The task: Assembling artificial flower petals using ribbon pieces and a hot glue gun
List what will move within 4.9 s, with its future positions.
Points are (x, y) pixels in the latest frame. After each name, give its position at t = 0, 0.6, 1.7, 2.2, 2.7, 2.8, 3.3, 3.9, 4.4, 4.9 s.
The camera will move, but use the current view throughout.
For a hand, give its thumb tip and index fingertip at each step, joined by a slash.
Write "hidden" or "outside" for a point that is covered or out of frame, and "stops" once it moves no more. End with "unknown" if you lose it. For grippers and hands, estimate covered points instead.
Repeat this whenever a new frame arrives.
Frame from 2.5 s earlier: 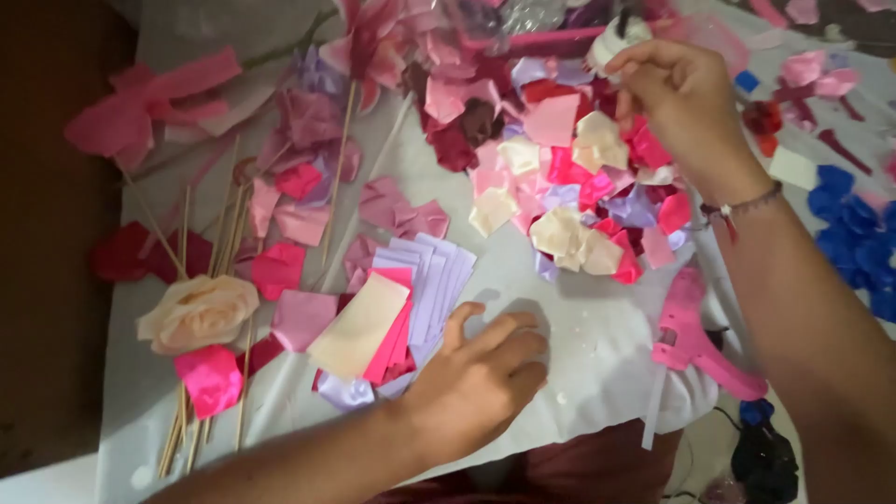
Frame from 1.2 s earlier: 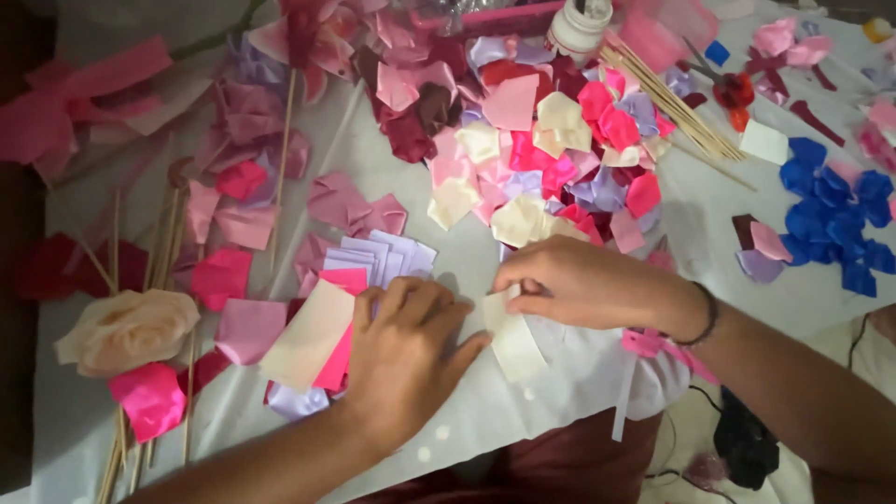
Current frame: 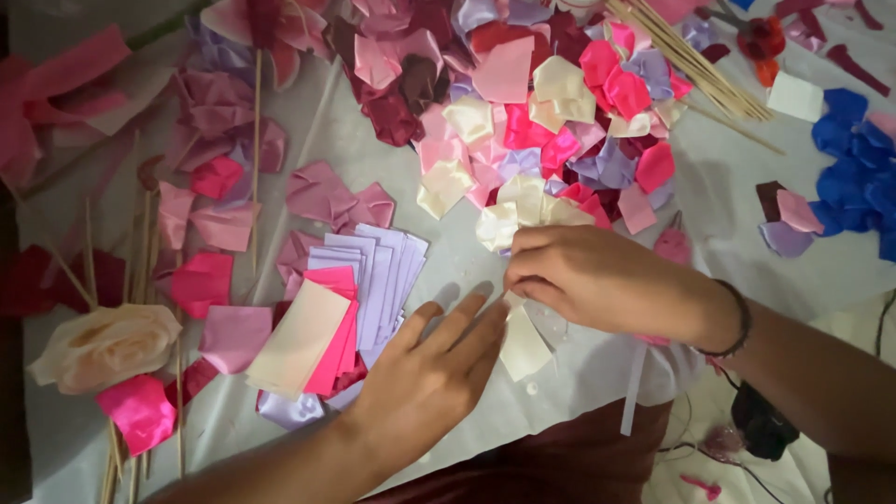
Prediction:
pink hot glue gun: (671, 255) (671, 255) (671, 255) (671, 255) (671, 255) (671, 255) (743, 290) (643, 315) (606, 316) (607, 315)
left hand: (483, 341)/(500, 327) (499, 354)/(488, 309) (484, 321)/(491, 299) (479, 328)/(494, 305) (466, 331)/(494, 318) (456, 333)/(494, 323) (459, 335)/(484, 330) (450, 332)/(482, 331) (458, 332)/(478, 332) (459, 331)/(480, 331)
right hand: (517, 287)/(522, 298) (526, 294)/(576, 298) (501, 299)/(526, 303) (520, 279)/(532, 301) (673, 314)/(700, 279) (686, 347)/(700, 286) (751, 344)/(751, 273) (629, 339)/(620, 342) (615, 333)/(623, 353) (624, 341)/(635, 355)

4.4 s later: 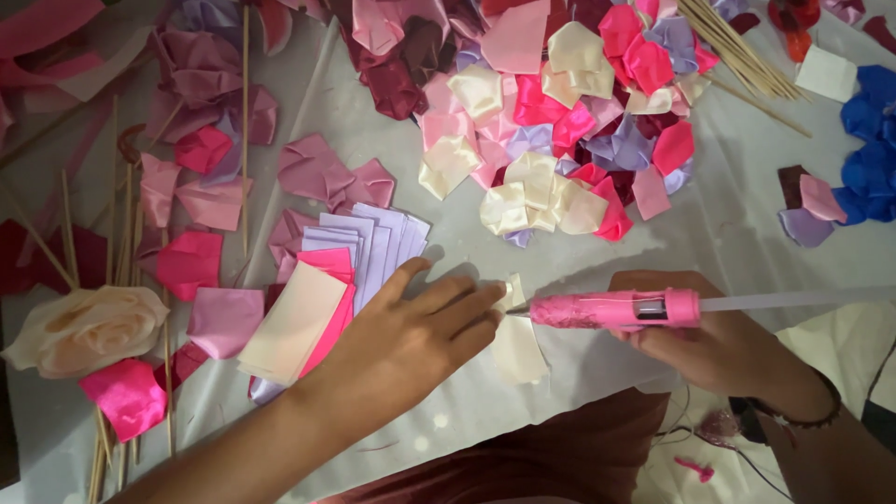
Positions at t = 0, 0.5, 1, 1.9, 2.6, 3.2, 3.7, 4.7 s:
pink hot glue gun: (619, 309) (619, 307) (619, 306) (633, 304) (670, 268) (680, 271) stops
right hand: (624, 324)/(631, 345) (632, 332)/(643, 346) (639, 334)/(645, 344) (660, 333)/(692, 331) (683, 242)/(732, 233) (515, 288)/(526, 288) (519, 298)/(514, 300) (553, 297)/(513, 309)

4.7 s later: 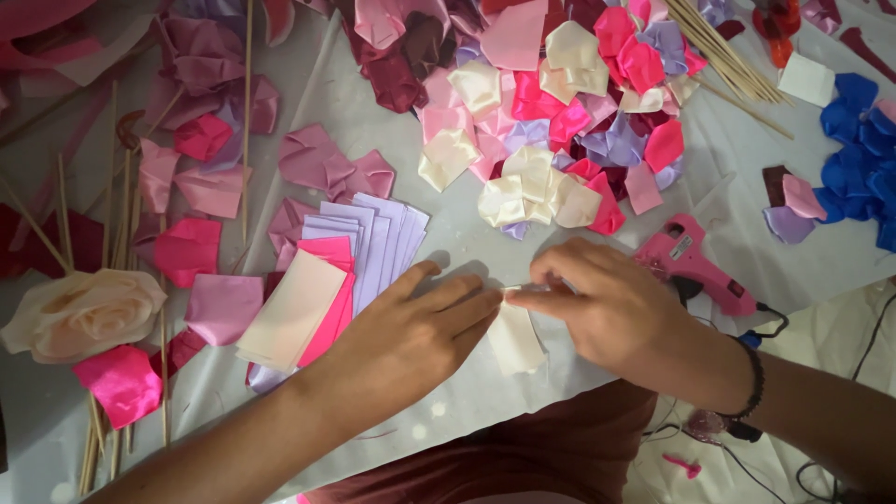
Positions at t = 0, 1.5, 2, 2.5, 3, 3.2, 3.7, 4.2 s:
pink hot glue gun: (680, 252) (680, 252) (680, 252) (680, 252) (680, 252) (680, 252) (680, 252) (787, 221)
cream satin ribbon piece: (515, 335) (516, 333) (511, 310) (510, 313) (511, 311) (511, 310) (512, 315) (513, 317)
left hand: (465, 312)/(488, 303) (466, 313)/(489, 303) (471, 315)/(493, 308) (477, 318)/(500, 300) (516, 330)/(499, 310) (518, 326)/(502, 305) (508, 328)/(499, 311) (509, 329)/(498, 312)
right hand: (551, 284)/(512, 295) (548, 279)/(521, 291) (512, 350)/(512, 344) (525, 339)/(537, 310) (518, 327)/(532, 297) (517, 328)/(530, 298) (704, 287)/(727, 272) (763, 279)/(810, 244)

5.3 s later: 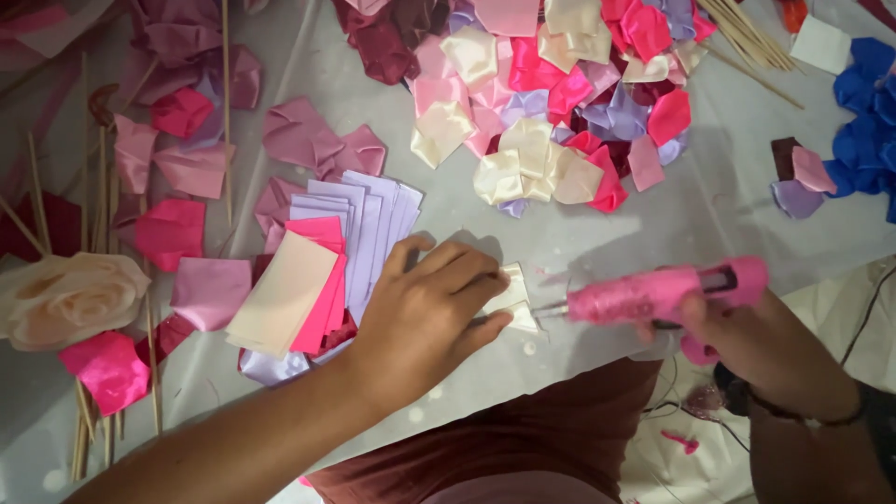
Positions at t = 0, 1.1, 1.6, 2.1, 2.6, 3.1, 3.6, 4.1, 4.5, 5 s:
pink hot glue gun: (669, 294) (628, 296) (631, 296) (658, 295) (686, 273) (676, 267) stops
right hand: (686, 302)/(628, 326) (616, 309)/(664, 326) (606, 317)/(679, 316) (637, 319)/(694, 320) (686, 318)/(700, 271) (534, 342)/(535, 319) (533, 325)/(547, 321) (520, 308)/(531, 302) (519, 299)/(539, 298) (556, 320)/(514, 304)

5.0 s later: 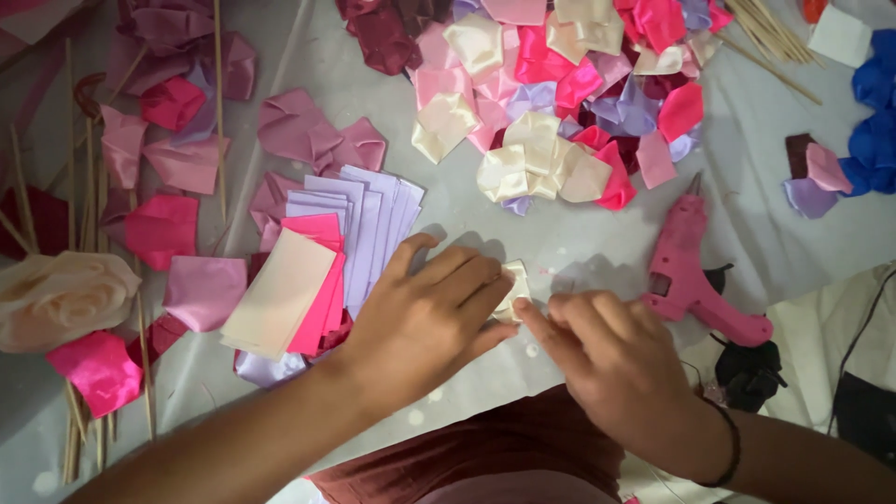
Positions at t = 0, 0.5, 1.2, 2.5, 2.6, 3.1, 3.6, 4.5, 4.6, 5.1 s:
cream satin ribbon piece: (512, 290) (516, 288) (511, 281) (511, 285) (510, 285) (512, 288) outside (531, 31) stops
cream satin ribbon piece: (279, 294) (279, 294) (279, 294) (279, 294) (279, 294) (279, 294) (279, 294) (261, 296) (248, 293) (555, 281)
left hand: (522, 322)/(502, 285) (520, 339)/(508, 298) (533, 354)/(499, 321) (530, 347)/(504, 318) (526, 340)/(505, 320) (533, 376)/(521, 342) (538, 408)/(493, 391) (516, 395)/(487, 407) (517, 395)/(486, 404) (518, 455)/(559, 388)
right hand: (561, 320)/(518, 302) (593, 321)/(519, 305) (595, 315)/(520, 301) (581, 318)/(525, 304) (556, 321)/(526, 309) (536, 309)/(541, 311) outside (291, 240)/(290, 232) (300, 231)/(303, 228) (547, 226)/(527, 239)

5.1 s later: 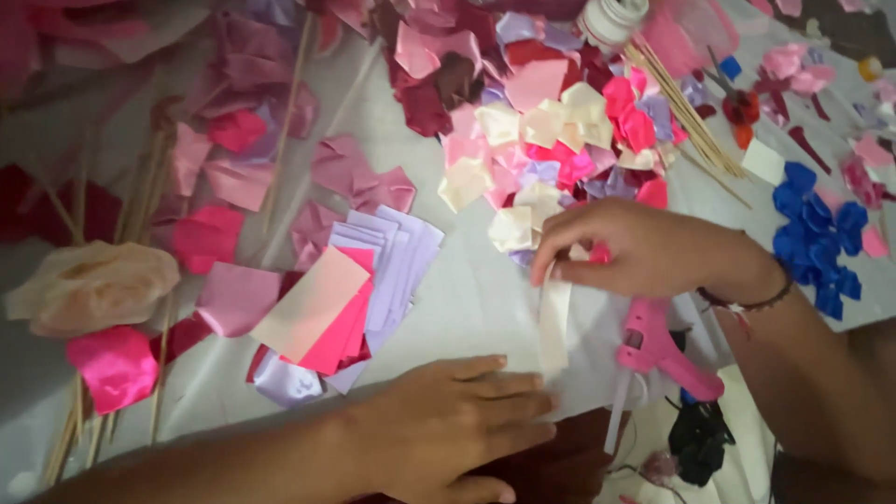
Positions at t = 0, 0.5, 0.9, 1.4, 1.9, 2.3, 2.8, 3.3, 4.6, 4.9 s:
pink hot glue gun: (651, 339) (651, 339) (651, 339) (651, 339) (651, 339) (663, 336) (700, 318) (617, 316) (675, 307) (639, 310)
cream satin ribbon piece: (554, 325) (527, 346) (529, 343) (534, 340) (536, 334) (534, 334) stops
left hand: (514, 486)/(550, 425) (484, 326)/(480, 298) (478, 323)/(510, 303) (487, 320)/(508, 307) (487, 325)/(502, 325) (468, 332)/(497, 327) (494, 413)/(497, 328) (492, 415)/(498, 330) (494, 417)/(497, 335) (493, 417)/(496, 342)
right hand: (550, 277)/(530, 288) (505, 312)/(507, 305) (511, 297)/(517, 298) (540, 292)/(512, 297) (653, 341)/(685, 323) (689, 386)/(684, 332) (699, 339)/(652, 320) (618, 335)/(635, 351) (669, 304)/(655, 330) (636, 307)/(705, 316)

